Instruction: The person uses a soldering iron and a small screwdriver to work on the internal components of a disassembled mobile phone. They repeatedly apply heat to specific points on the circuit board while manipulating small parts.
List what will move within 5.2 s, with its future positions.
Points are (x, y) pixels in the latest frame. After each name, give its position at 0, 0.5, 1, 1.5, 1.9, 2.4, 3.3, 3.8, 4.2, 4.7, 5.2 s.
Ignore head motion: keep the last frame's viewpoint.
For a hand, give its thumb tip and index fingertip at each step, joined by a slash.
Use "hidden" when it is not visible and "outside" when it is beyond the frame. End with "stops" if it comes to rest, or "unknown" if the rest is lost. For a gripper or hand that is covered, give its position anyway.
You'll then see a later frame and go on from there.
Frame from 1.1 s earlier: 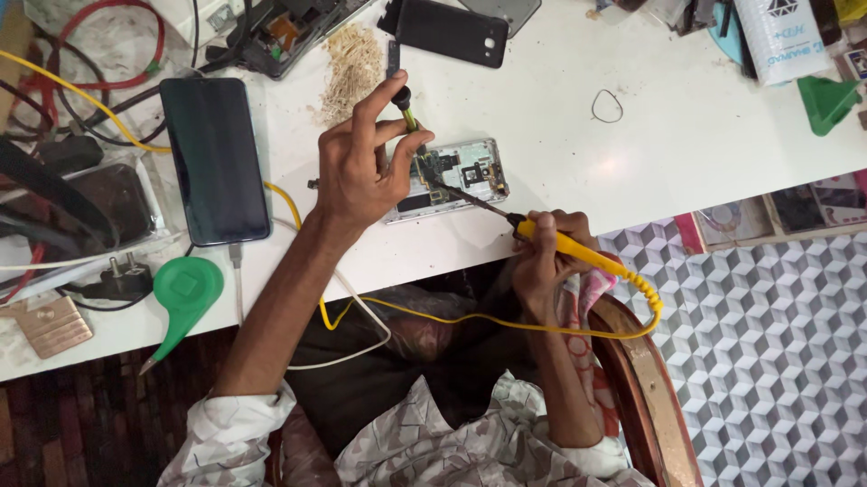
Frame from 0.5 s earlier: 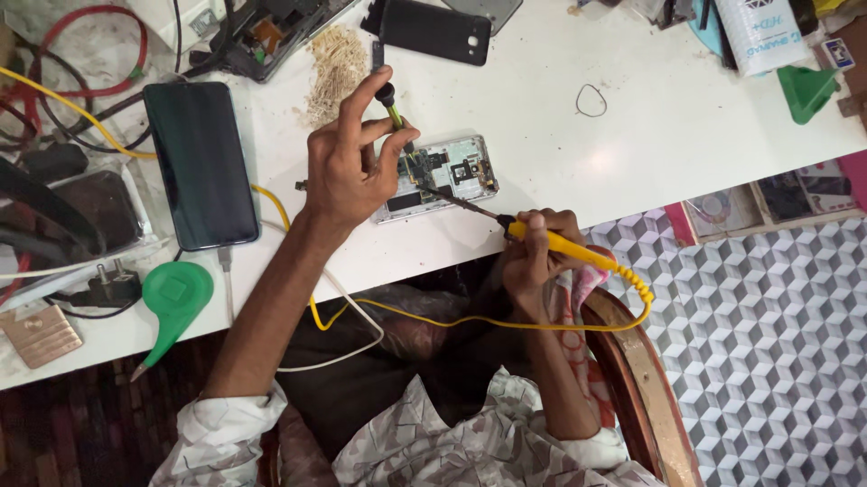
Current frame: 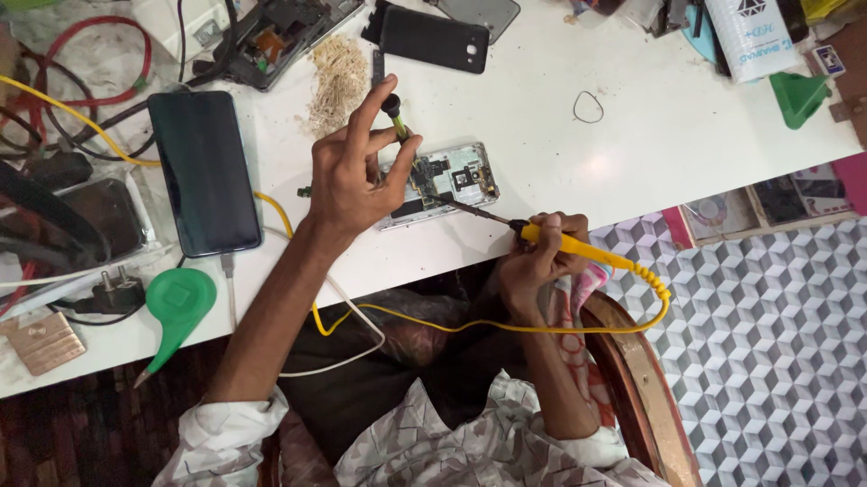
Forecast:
yellow soldering iron: (542, 237) (543, 234) (541, 233) (549, 233) (553, 232) (551, 236) (592, 184) (554, 190) (553, 196) (550, 194) (546, 171)
small green and black screwdriver: (400, 127) (403, 116) (419, 114) (422, 111) (423, 113) (421, 109) (394, 107) stops
left hand: (418, 143)/(389, 80) (408, 129)/(390, 68) (416, 134)/(410, 79) (426, 128)/(412, 65) (432, 129)/(414, 64) (430, 127)/(411, 62) (408, 128)/(380, 60) (408, 131)/(380, 68) (408, 127)/(374, 60) (402, 127)/(376, 62) (405, 126)/(384, 58)
right hand: (559, 220)/(547, 230) (558, 216)/(543, 225) (552, 218)/(535, 228) (557, 214)/(542, 223) (564, 213)/(546, 225) (563, 219)/(546, 229) (617, 172)/(597, 183) (575, 169)/(558, 186) (574, 173)/(558, 188) (568, 172)/(551, 186) (542, 144)/(534, 166)

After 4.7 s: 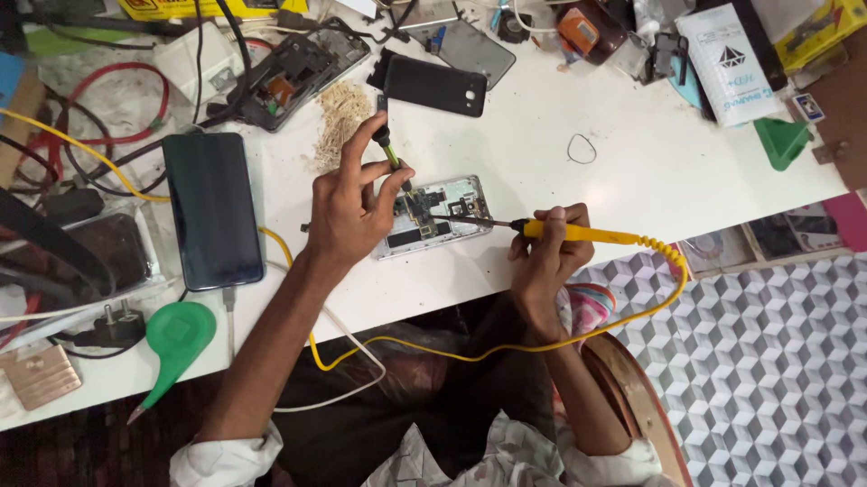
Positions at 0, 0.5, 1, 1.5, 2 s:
yellow soldering iron: (545, 230) (539, 208) (533, 192) (521, 204) (517, 211)
small green and black screwdriver: (392, 157) (395, 156) (392, 152) (389, 147) (389, 135)
left hand: (402, 171)/(377, 114) (404, 170)/(385, 110) (405, 168)/(378, 109) (402, 164)/(374, 105) (403, 151)/(378, 90)
right hand: (560, 208)/(545, 223) (534, 183)/(527, 204) (524, 172)/(523, 195) (503, 183)/(512, 208) (491, 191)/(505, 210)

